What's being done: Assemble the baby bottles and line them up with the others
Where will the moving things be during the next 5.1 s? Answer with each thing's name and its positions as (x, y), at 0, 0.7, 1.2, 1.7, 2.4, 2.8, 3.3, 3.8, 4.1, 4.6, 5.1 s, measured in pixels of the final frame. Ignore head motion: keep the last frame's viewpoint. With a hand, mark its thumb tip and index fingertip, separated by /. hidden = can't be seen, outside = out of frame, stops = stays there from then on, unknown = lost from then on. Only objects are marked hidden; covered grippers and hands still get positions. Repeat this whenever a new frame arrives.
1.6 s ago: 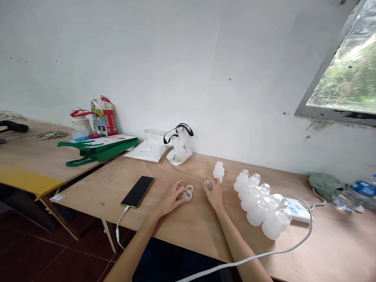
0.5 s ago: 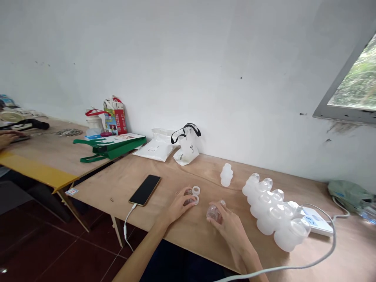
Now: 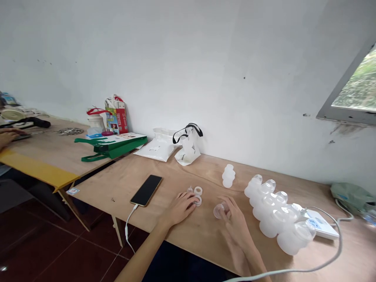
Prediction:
frosted baby bottle body: (227, 179) (228, 179) (217, 179) (211, 203) (213, 199) stops
frosted baby bottle body: (229, 169) (228, 169) (225, 181) (210, 190) (211, 185) stops
clear bottle cap: (219, 211) (219, 211) (219, 211) (219, 211) (219, 211) (222, 208) (222, 205) (221, 205) (221, 206) (224, 203) (224, 203)
clear bottle cap: (225, 207) (226, 206) (226, 206) (226, 206) (226, 206) (223, 198) (221, 193) stops
white screw collar ring: (197, 201) (197, 201) (197, 201) (197, 201) (197, 201) (197, 201) (197, 201) (196, 201) (191, 193) (201, 198) (200, 197)
clear silicone nipple: hidden hidden hidden hidden hidden hidden (188, 199) (186, 197) (184, 197) (202, 209) (220, 203)
left hand: (195, 204)/(200, 203) (192, 204)/(200, 202) (192, 204)/(200, 203) (192, 205)/(200, 203) (192, 205)/(200, 203) (192, 205)/(200, 202) (193, 203)/(193, 190) (198, 207)/(193, 206) (197, 199)/(193, 197) (209, 208)/(207, 208) (206, 205)/(203, 205)
right hand: (221, 205)/(217, 198) (230, 170)/(230, 167) (223, 176)/(224, 173) (217, 195)/(212, 189) (223, 204)/(222, 200) (225, 211)/(218, 198) (226, 209)/(222, 195) (224, 205)/(221, 196) (226, 204)/(219, 202) (206, 216)/(204, 207) (221, 209)/(224, 208)

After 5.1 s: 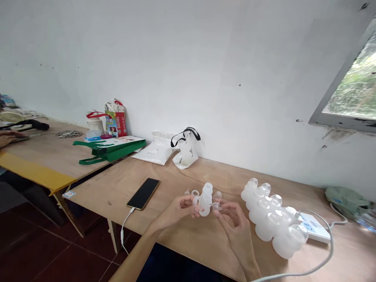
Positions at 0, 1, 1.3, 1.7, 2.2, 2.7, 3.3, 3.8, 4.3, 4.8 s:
white screw collar ring: (196, 201) (206, 217) (205, 219) (204, 210) (207, 215) (205, 212) (207, 214) (210, 216) (212, 222) (212, 227)
clear silicone nipple: (216, 207) (209, 215) (208, 218) (205, 217) (203, 214) (199, 213) (202, 215) (212, 217) (209, 221) (208, 224)
left hand: (202, 209)/(199, 209) (215, 231)/(214, 214) (214, 234)/(214, 217) (212, 222)/(211, 204) (216, 227)/(213, 211) (214, 223)/(213, 207) (215, 223)/(215, 207) (216, 227)/(218, 207) (216, 236)/(214, 221) (218, 245)/(215, 228)
right hand: (217, 213)/(220, 212) (213, 221)/(208, 222) (208, 224)/(199, 227) (207, 230)/(198, 213) (208, 221)/(201, 217) (207, 221)/(198, 215) (207, 221)/(200, 218) (212, 215)/(207, 214) (208, 221)/(212, 225) (208, 225)/(218, 232)

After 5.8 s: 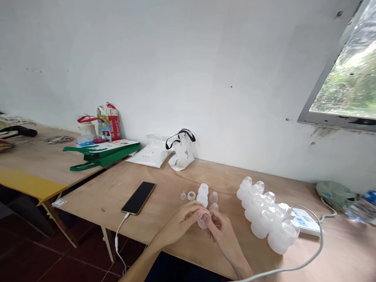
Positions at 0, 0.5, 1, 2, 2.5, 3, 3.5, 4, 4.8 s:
frosted baby bottle body: (202, 200) (202, 200) (202, 200) (202, 200) (199, 206) (196, 210) (193, 214) (191, 215) (190, 220)
white screw collar ring: (205, 216) (205, 217) (202, 219) (207, 205) (205, 208) (203, 211) (205, 210) (203, 213) (202, 218)
clear silicone nipple: (203, 223) (204, 224) (202, 225) (212, 209) (211, 210) (210, 210) (209, 211) (208, 212) (209, 218)
left hand: (204, 211)/(212, 217) (206, 217)/(210, 214) (203, 218)/(206, 223) (192, 198)/(194, 196) (196, 207)/(195, 193) unknown
right hand: (202, 215)/(208, 226) (202, 217)/(210, 228) (201, 218)/(206, 228) (213, 207)/(208, 209) (205, 209)/(203, 216) (209, 210)/(206, 216) (212, 208)/(207, 210) (206, 219)/(203, 208) (201, 226)/(200, 212)

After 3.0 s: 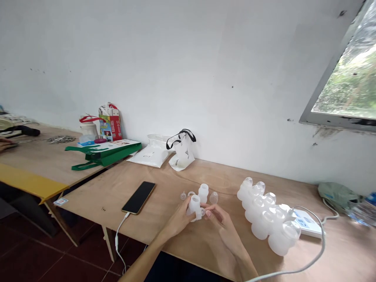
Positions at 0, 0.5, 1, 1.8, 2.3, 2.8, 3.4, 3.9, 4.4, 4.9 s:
frosted baby bottle body: (196, 210) (192, 214) (191, 215) (190, 220) (195, 212) (189, 222) (191, 223) (193, 221) (193, 220) (191, 223)
white screw collar ring: (203, 211) (205, 210) (202, 213) (202, 218) (212, 211) (207, 222) (209, 223) (210, 222) (210, 220) (207, 222)
clear silicone nipple: (210, 210) (209, 211) (208, 212) (208, 218) (220, 211) (214, 223) (216, 225) (219, 222) (218, 221) (215, 223)
right hand: (208, 210)/(206, 216) (212, 208)/(207, 210) (205, 219)/(203, 208) (200, 226)/(200, 212) (211, 219)/(211, 207) (206, 228)/(206, 222) (206, 233)/(206, 219) (208, 229)/(205, 214) (209, 227)/(205, 213) (209, 228)/(202, 225)

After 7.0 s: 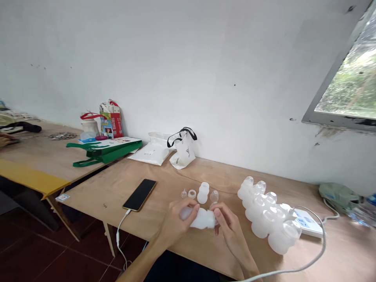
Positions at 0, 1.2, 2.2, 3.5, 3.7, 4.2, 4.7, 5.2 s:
frosted baby bottle body: (197, 218) (201, 216) (202, 216) (202, 215) (203, 219) (204, 221) (202, 219) (201, 217)
clear bottle cap: hidden hidden (213, 209) (220, 206) (229, 211) (220, 209) (214, 209) (205, 211)
white screw collar ring: (211, 219) (209, 210) (205, 208) (204, 207) (212, 213) (214, 215) (210, 212) (204, 212)
clear silicone nipple: (217, 221) (211, 209) (206, 205) (205, 205) (217, 209) (219, 211) (215, 209) hidden
left hand: (198, 206)/(198, 214) (208, 226)/(209, 209) (208, 226)/(207, 212) (206, 224)/(205, 210) (204, 229)/(205, 218) (206, 235)/(202, 224) (209, 229)/(202, 222) (205, 227)/(206, 217)
right hand: (213, 210)/(210, 217) (205, 215)/(204, 205) (211, 214)/(209, 204) (222, 202)/(219, 206) (229, 205)/(228, 206) (217, 204)/(220, 204) (209, 211)/(215, 197) (200, 217)/(204, 200)

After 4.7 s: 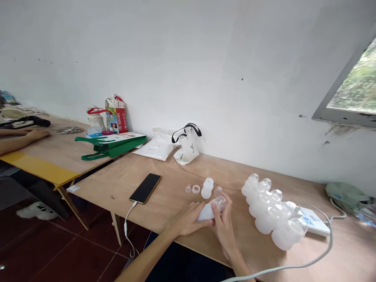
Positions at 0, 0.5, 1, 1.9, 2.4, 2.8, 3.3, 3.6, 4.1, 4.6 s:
frosted baby bottle body: (206, 213) (206, 211) (205, 210) (205, 210) (207, 211) (231, 201) (239, 199) (244, 203) (238, 191) (260, 174)
clear bottle cap: (219, 204) (210, 205) (208, 202) (208, 203) (214, 200) (245, 191) (255, 192) (263, 195) (257, 194) (283, 195)
white screw collar ring: (214, 207) (209, 207) (208, 204) (208, 205) (212, 203) (240, 194) (250, 193) (257, 197) (250, 193) (274, 186)
left hand: (213, 223)/(206, 216) (209, 220)/(210, 212) (209, 219)/(211, 208) (207, 219)/(210, 210) (211, 224)/(208, 213) (211, 224)/(210, 219) stops
right hand: (214, 206)/(219, 193) (204, 211)/(209, 195) (200, 215)/(208, 192) (202, 212)/(207, 193) (208, 209)/(214, 190) (233, 197)/(244, 185) (243, 196)/(255, 185) (251, 197)/(265, 186) (249, 196)/(258, 190) (268, 191)/(283, 188)

